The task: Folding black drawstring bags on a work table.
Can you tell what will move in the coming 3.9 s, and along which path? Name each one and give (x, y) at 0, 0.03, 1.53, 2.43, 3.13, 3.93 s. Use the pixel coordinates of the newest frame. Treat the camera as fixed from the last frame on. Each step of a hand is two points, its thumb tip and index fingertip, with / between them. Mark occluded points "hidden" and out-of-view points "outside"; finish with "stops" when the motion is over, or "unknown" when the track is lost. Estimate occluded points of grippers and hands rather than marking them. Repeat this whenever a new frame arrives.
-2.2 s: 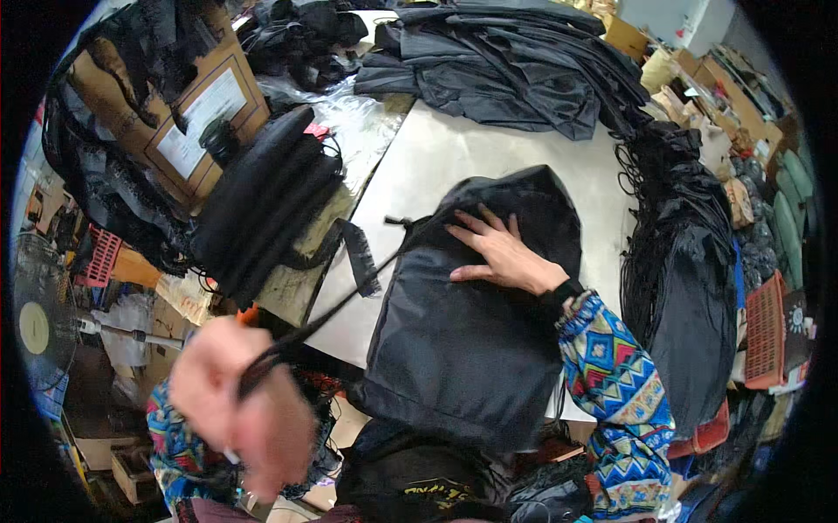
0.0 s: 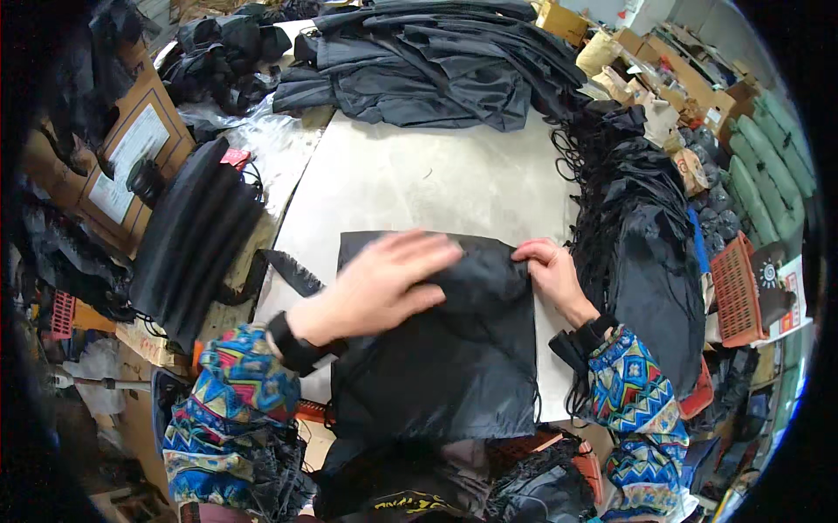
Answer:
black drawstring bag: (439, 337) (440, 339) (455, 314) (455, 326) (175, 210) (202, 216)
left hand: (422, 286)/(441, 248) (441, 307)/(466, 269) (428, 326)/(439, 286) (450, 297)/(447, 278) (158, 212)/(147, 199) (197, 264)/(202, 221)
right hand: (533, 270)/(518, 253) (534, 270)/(520, 247) (530, 319)/(518, 319) (528, 376)/(526, 338) (523, 399)/(517, 370) (512, 398)/(512, 370)

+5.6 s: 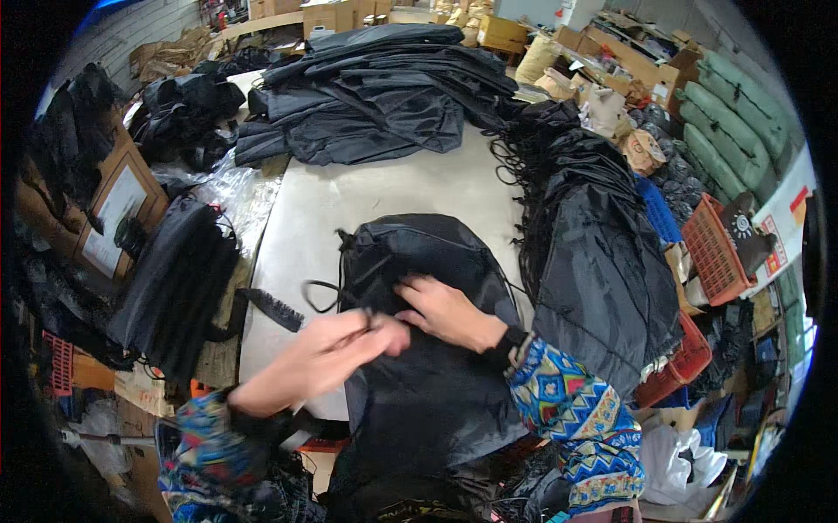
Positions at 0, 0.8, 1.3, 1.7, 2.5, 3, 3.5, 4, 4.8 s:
black drawstring bag: (426, 346) (430, 344) (404, 355) (409, 349) (409, 323) (408, 312) (406, 312) (415, 342) (412, 353)
left hand: (364, 330)/(365, 324) (363, 315)/(362, 310) (340, 317)/(333, 315) (344, 308)/(332, 309) (376, 326)/(378, 276) (361, 336)/(350, 324) (325, 261)/(325, 252) (413, 291)/(418, 256) (406, 295)/(437, 265)
right hand: (407, 318)/(405, 284) (560, 437)/(557, 433) (583, 431)/(586, 426) (548, 490)/(555, 485) (504, 293)/(510, 294) (455, 328)/(470, 320) (481, 255)/(480, 245) (518, 269)/(512, 256) (452, 316)/(440, 295)

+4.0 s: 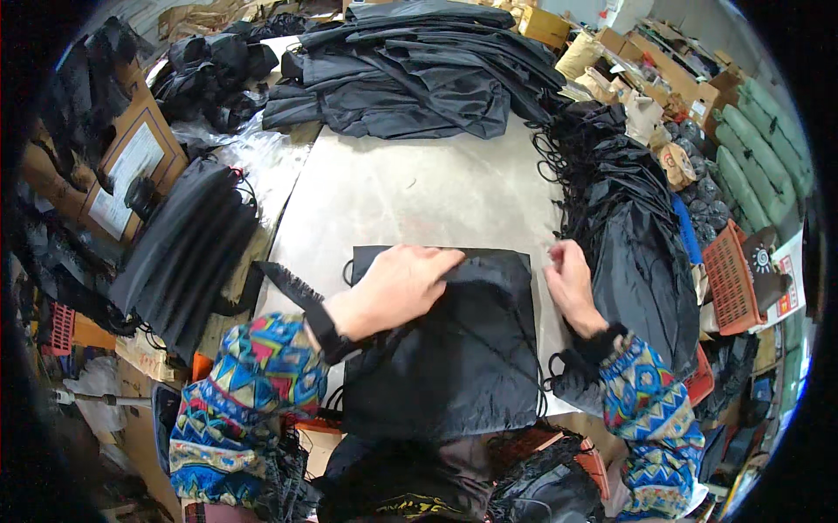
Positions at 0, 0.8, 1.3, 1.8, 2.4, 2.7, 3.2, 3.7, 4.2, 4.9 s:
black drawstring bag: (443, 337) (436, 348) (442, 345) (443, 336) (444, 331) (432, 331) (442, 337) (151, 215) (178, 231) (171, 218)
left hand: (448, 284)/(458, 248) (441, 288)/(478, 260) (427, 332)/(480, 319) (379, 313)/(404, 309) (430, 335)/(437, 292) (444, 349)/(451, 311) (418, 315)/(413, 298) (127, 224)/(124, 210) (189, 251)/(174, 203) (163, 274)/(166, 208)
right hand: (551, 272)/(548, 258) (482, 313)/(473, 290) (549, 415)/(518, 393) (525, 318)/(516, 316) (525, 303)/(533, 303) (491, 330)/(495, 294) (485, 349)/(487, 315) (501, 385)/(501, 355) (489, 399)/(485, 367) (484, 409)/(481, 377)

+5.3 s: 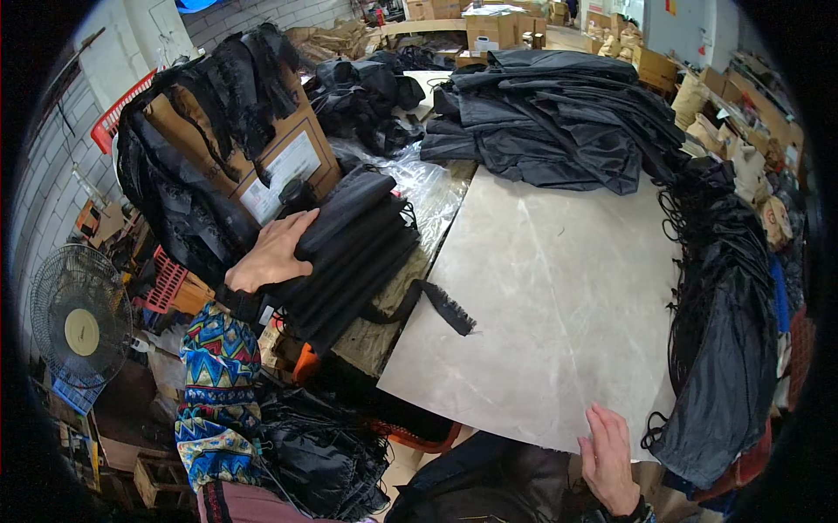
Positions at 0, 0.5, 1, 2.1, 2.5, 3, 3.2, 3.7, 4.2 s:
black drawstring bag: (330, 220) (343, 233) (326, 224) stops
black drawstring bag: (727, 373) (727, 373) (730, 386) (563, 372) (546, 370) (557, 337) (568, 337) (561, 331) (564, 360)
left hand: (307, 270)/(316, 209) (318, 255)/(334, 194) (633, 396)/(639, 349) (356, 364)/(361, 377) (550, 356)/(554, 345) (550, 305)/(561, 283) (554, 325)/(539, 300) (510, 285)/(499, 262) (465, 279)/(482, 270)
right hand: (586, 444)/(592, 413) (605, 446)/(619, 417) (686, 409)/(694, 392) (533, 362)/(550, 307) (579, 328)/(579, 317) (649, 372)/(653, 376) (625, 341)/(630, 341) (609, 297)/(612, 292) (631, 298)/(623, 291)

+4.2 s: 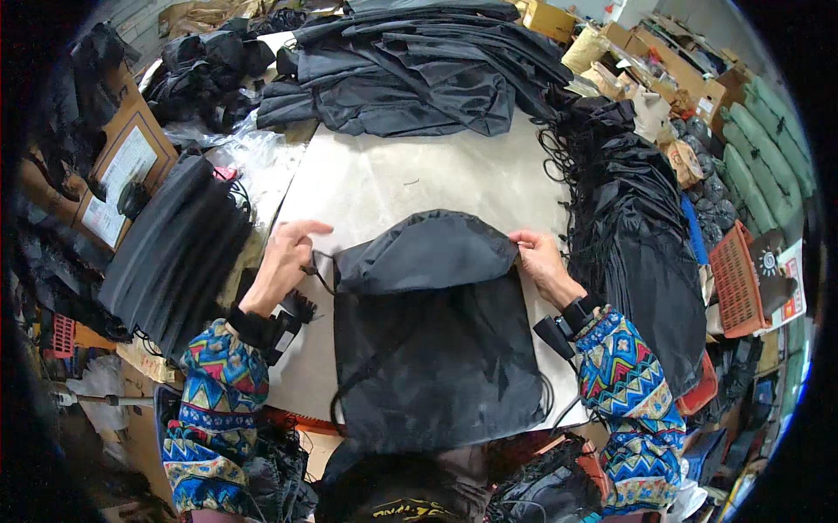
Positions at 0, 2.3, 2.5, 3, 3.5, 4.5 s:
black drawstring bag: (432, 333) (446, 370) (453, 369) (448, 366) (445, 337) (459, 335)
left hand: (305, 258)/(325, 244) (427, 381)/(453, 347) (431, 380)/(461, 353) (417, 396)/(437, 352) (361, 339)/(347, 320) (449, 312)/(436, 280)
right hand: (508, 250)/(498, 242) (547, 395)/(525, 368) (568, 408)/(536, 384) (530, 344)/(512, 343) (528, 324)/(514, 323) (507, 360)/(520, 315)

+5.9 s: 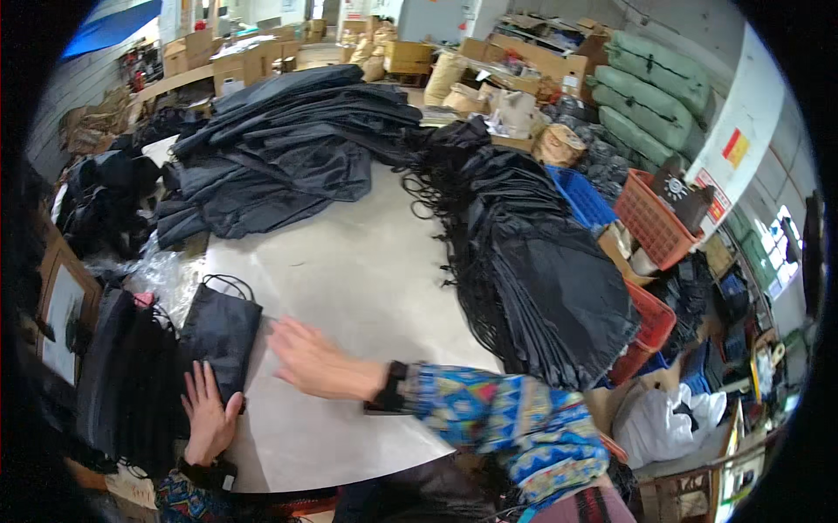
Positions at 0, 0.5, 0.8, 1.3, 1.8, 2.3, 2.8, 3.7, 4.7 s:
black drawstring bag: (574, 288) (598, 288) (605, 304) (405, 419) (326, 386) (351, 394) (353, 391) (343, 376) (321, 394)
left hand: (238, 398)/(204, 365) (244, 393)/(216, 347) (349, 373)/(334, 324) (324, 361)/(329, 355) (334, 411)/(342, 420) (310, 403)/(333, 413) (344, 428)/(334, 387) (259, 328)/(264, 321) (327, 302)/(348, 274)
right hand: (282, 371)/(273, 334) (551, 291)/(566, 293) (535, 304)/(547, 313) (382, 395)/(373, 348) (334, 370)/(322, 343) (453, 305)/(451, 303) (414, 408)/(432, 378) (420, 290)/(415, 286) (315, 360)/(296, 349)

